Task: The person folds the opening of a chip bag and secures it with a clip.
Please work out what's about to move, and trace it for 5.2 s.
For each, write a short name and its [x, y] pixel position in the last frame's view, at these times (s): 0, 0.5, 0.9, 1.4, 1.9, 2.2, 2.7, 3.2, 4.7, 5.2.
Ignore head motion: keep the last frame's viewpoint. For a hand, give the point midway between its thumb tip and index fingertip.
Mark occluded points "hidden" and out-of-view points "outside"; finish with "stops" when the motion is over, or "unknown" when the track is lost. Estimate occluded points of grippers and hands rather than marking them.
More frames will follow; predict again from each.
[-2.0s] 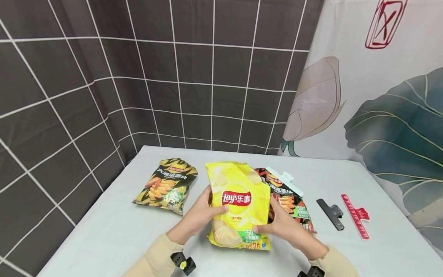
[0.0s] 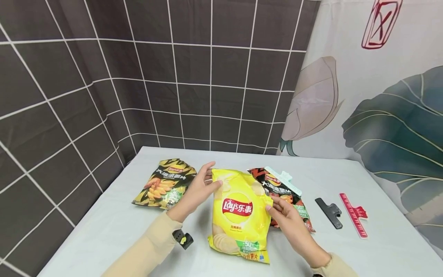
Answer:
left hand: [220, 173] [228, 174] [237, 177] [248, 177] [249, 181] [247, 182] [246, 180] [244, 182] [236, 190] [237, 189]
right hand: [270, 201] [270, 202] [269, 202] [268, 204] [268, 205] [268, 206] [267, 206] [265, 209] [261, 214] [261, 213]

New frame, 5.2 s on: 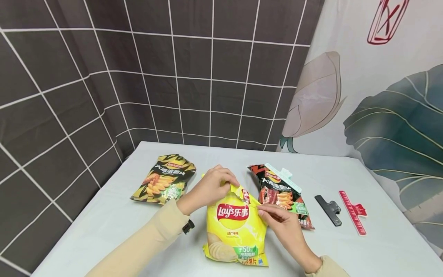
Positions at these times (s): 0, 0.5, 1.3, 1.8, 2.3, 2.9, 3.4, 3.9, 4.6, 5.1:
right hand: [261, 211] [262, 211] [263, 211] [270, 210] [299, 195] [327, 198] [335, 204] [334, 206] [335, 205] [333, 201]

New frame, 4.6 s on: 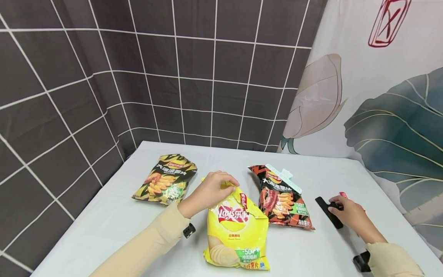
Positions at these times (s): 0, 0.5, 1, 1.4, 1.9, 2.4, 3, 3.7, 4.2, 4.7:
black bag clip: [330, 212] [328, 209] [320, 201] [309, 199] [293, 193] [281, 192] [268, 197] [263, 200] [262, 203] [260, 206]
right hand: [335, 206] [334, 202] [327, 193] [315, 189] [298, 184] [286, 181] [271, 187] [264, 189] [263, 191] [262, 193]

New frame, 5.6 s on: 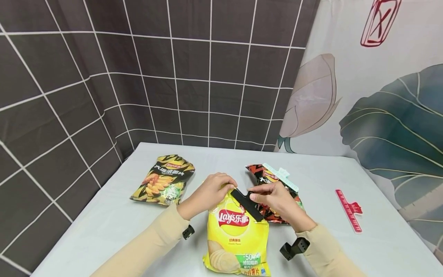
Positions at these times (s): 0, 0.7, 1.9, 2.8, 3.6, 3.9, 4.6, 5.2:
yellow Lay's chip bag: [237, 225] [236, 228] [235, 228] [235, 225] [231, 211] [228, 205] [226, 187] [226, 187]
black bag clip: [248, 204] [247, 207] [246, 206] [245, 202] [244, 188] [241, 183] [239, 168] [237, 168]
left hand: [239, 188] [239, 188] [234, 189] [216, 174] [214, 175] [212, 171] [211, 161] [213, 160]
right hand: [252, 194] [249, 197] [248, 204] [248, 197] [248, 185] [246, 179] [243, 163] [242, 164]

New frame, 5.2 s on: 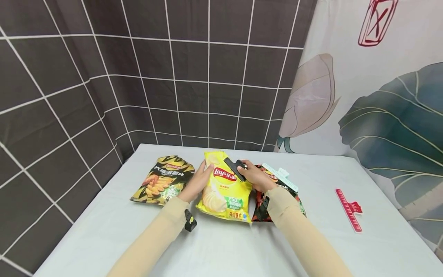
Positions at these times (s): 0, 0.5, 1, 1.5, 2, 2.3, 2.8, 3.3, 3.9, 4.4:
left hand: [212, 161] [211, 164] [211, 168] [212, 173] [212, 174] [209, 171] [198, 169] [168, 162] [149, 168] [151, 174]
right hand: [241, 164] [240, 166] [242, 173] [240, 177] [240, 175] [237, 167] [222, 161] [205, 167] [196, 176] [190, 181]

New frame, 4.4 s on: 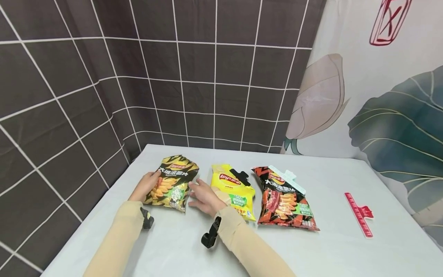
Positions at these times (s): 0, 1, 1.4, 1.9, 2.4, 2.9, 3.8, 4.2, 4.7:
black and yellow chip bag: [171, 182] [171, 182] [171, 183] [170, 181] [174, 172] [190, 170] [230, 192] [237, 203] [236, 208]
left hand: [158, 174] [160, 177] [160, 177] [158, 175] [163, 165] [179, 160] [220, 188] [227, 199] [227, 202]
right hand: [195, 182] [187, 188] [185, 190] [185, 190] [192, 181] [210, 173] [252, 196] [261, 204] [262, 209]

